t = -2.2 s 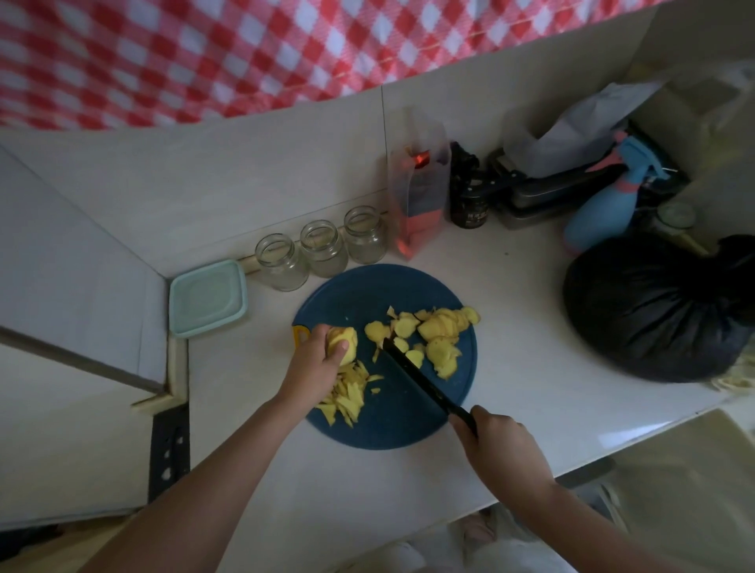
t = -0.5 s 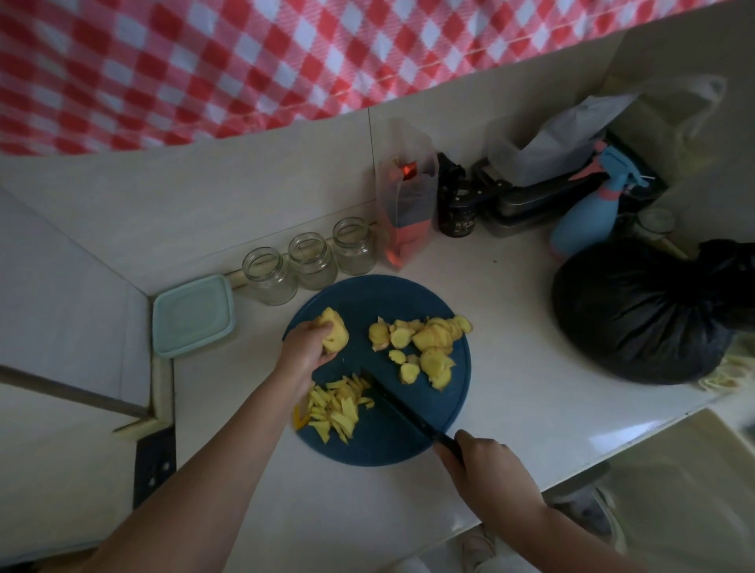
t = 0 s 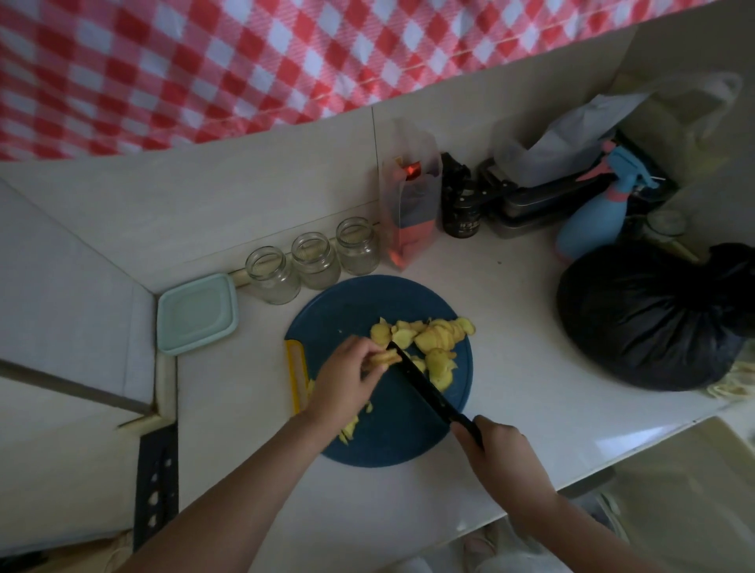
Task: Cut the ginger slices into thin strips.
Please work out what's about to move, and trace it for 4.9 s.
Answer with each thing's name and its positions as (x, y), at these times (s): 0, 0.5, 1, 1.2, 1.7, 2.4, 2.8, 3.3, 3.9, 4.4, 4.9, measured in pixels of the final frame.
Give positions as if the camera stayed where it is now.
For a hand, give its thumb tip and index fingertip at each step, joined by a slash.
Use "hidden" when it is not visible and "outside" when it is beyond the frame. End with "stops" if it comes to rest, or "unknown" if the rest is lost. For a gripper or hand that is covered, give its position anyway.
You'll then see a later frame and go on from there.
black kitchen knife: (440, 401) (443, 405) (447, 407) (448, 408) (449, 411) (450, 413) (444, 407) (437, 403) (440, 408) (438, 411) (435, 419)
stack of large ginger slices: (383, 358) (402, 396) (400, 395) (402, 395) (405, 398) (402, 392) (400, 397) (397, 397) stops
left hand: (387, 364)/(384, 355) (418, 409)/(403, 373) (406, 409)/(404, 361) (414, 405)/(398, 367) (403, 405)/(416, 371) (411, 398)/(397, 370) (391, 383)/(363, 346) (409, 410)/(393, 373) (405, 412)/(387, 381) (404, 414)/(388, 384) (412, 414)/(393, 396)
right hand: (453, 419)/(471, 447) (458, 424)/(477, 450) (463, 425)/(480, 450) (464, 427)/(481, 453) (468, 431)/(486, 458) (468, 434)/(483, 458) (459, 425)/(476, 449) (449, 420)/(469, 444) (452, 423)/(475, 442) (455, 433)/(475, 448) (447, 442)/(469, 455)

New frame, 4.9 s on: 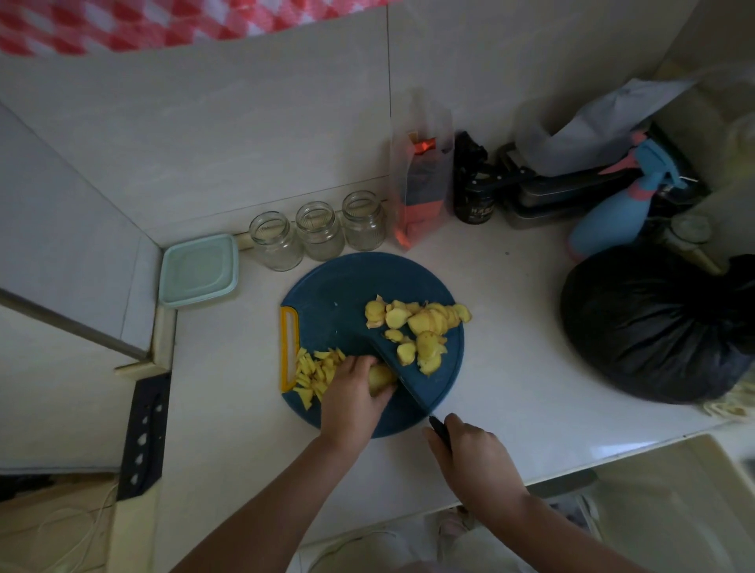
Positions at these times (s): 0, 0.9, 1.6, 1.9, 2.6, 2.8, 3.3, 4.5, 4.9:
black kitchen knife: (416, 399) (407, 380) (409, 383) (405, 374) (401, 379) (404, 378) (401, 369) (400, 367) (402, 379)
right hand: (424, 423)/(445, 438) (412, 409)/(429, 408) (434, 410)/(437, 413) (411, 390)/(432, 412) (435, 413)/(432, 410) (417, 394)/(434, 415) (418, 383)/(429, 409) (412, 375)/(435, 400) (436, 403)/(439, 409)

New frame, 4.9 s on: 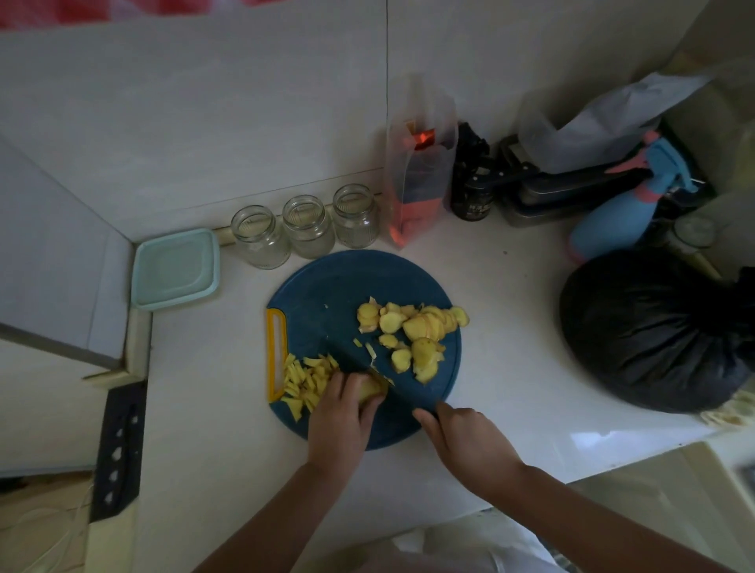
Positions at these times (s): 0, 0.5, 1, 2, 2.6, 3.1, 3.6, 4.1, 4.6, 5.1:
black kitchen knife: (399, 393) (399, 394) (393, 377) (385, 385) (386, 392) (390, 398) (377, 380) (383, 390) (386, 396) (379, 382)
left hand: (383, 396)/(367, 386) (383, 393)/(365, 387) (380, 395)/(371, 383) (375, 396)/(370, 387) (376, 397)/(367, 391) (374, 398)/(370, 396) (369, 400)/(371, 390) (366, 405)/(371, 390) stops
right hand: (438, 425)/(437, 422) (430, 427)/(428, 426) (408, 389)/(429, 424) (399, 398)/(415, 431) (403, 407)/(429, 437) (399, 410)/(421, 439) (387, 392)/(403, 421) (403, 405)/(426, 436) (408, 414)/(422, 441) (396, 396)/(409, 428)

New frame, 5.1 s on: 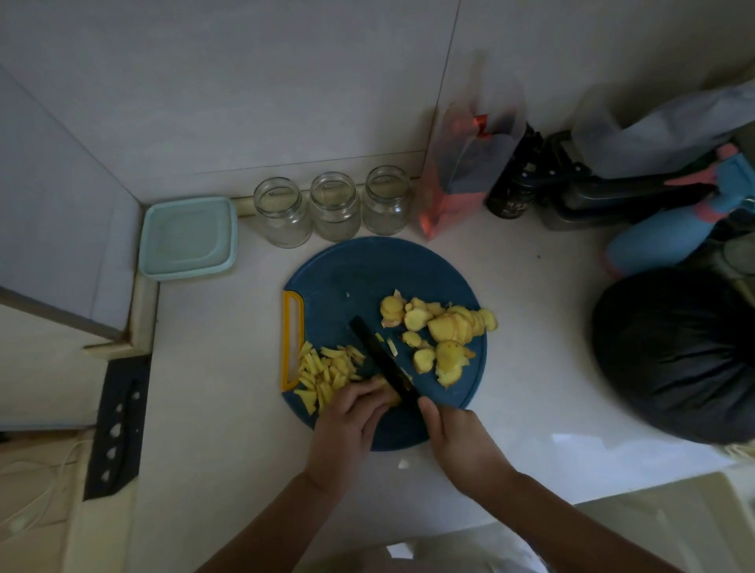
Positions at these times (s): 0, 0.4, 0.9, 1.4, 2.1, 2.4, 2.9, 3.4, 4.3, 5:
black kitchen knife: (402, 383) (410, 390) (414, 399) (404, 400) (410, 396) (414, 410) (397, 403) (405, 402) (407, 410) (407, 403)
stack of large ginger slices: (390, 389) (392, 390) (401, 384) (398, 383) (405, 386) stops
right hand: (420, 399)/(430, 434) (427, 403)/(443, 450) (433, 422)/(447, 457) (411, 422)/(423, 435) (427, 415)/(445, 452) (438, 434)/(438, 452) (402, 419)/(416, 434) (418, 426)/(428, 466) (419, 434)/(421, 466) (418, 428)/(428, 477)

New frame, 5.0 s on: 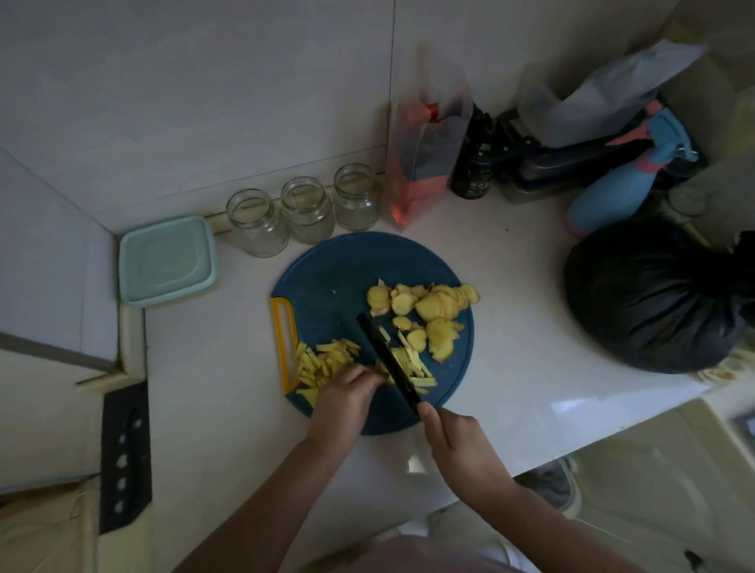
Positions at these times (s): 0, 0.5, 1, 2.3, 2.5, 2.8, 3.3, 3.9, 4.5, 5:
black kitchen knife: (405, 383) (402, 387) (396, 370) (433, 354) (461, 336) (458, 339) (452, 335) (420, 351) (450, 348) (490, 310)
stack of large ginger slices: (406, 367) (406, 367) (408, 367) (405, 367) (415, 371) (387, 370) (366, 377) hidden hidden hidden
left hand: (376, 382)/(385, 381) (377, 378)/(381, 383) (370, 387)/(371, 384) (394, 368)/(386, 356) (442, 391)/(432, 362) (407, 374)/(397, 369) (368, 337)/(370, 332) (377, 369)/(388, 317) (371, 354)/(355, 322) (362, 310)/(352, 298)
right hand: (419, 403)/(435, 447) (421, 407)/(438, 447) (406, 388)/(417, 432) (450, 366)/(456, 415) (477, 346)/(480, 394) (476, 352)/(481, 399) (468, 346)/(470, 392) (397, 364)/(425, 351) (453, 367)/(481, 357) (498, 317)/(517, 345)

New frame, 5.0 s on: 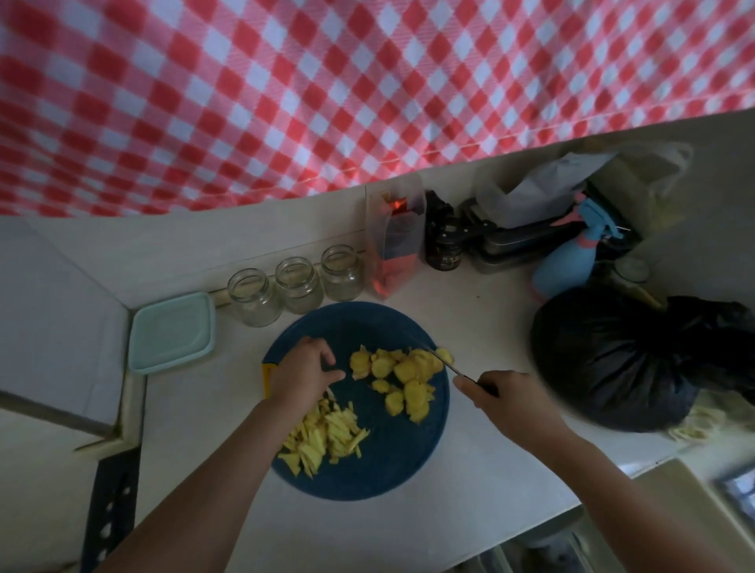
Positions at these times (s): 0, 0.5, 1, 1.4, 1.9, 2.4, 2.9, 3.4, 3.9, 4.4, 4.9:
black kitchen knife: (453, 371) (444, 351) (442, 354) (439, 357) (433, 359) (436, 357) (436, 356) (431, 363) (431, 426) (413, 439) (414, 427)
bunch of small ginger slices: (360, 363) (360, 364) (362, 365) (358, 371) (359, 371) (357, 371) (380, 368) (378, 374) (381, 425) (368, 431) (379, 432)
left hand: (343, 373)/(334, 362) (368, 373)/(369, 350) (368, 371)/(368, 356) (364, 381)/(361, 361) (372, 376)/(358, 385) (363, 386)/(357, 361) (388, 375)/(386, 349) (385, 379)/(376, 357) (385, 429)/(381, 418) (374, 425)/(369, 414) (393, 433)/(381, 402)
right hand: (456, 377)/(482, 403) (453, 363)/(474, 400) (454, 367)/(470, 403) (448, 370)/(465, 405) (443, 374)/(458, 408) (446, 371)/(461, 405) (444, 372)/(459, 408) (442, 379)/(456, 416) (449, 437)/(457, 485) (434, 446)/(450, 494) (431, 438)/(444, 485)

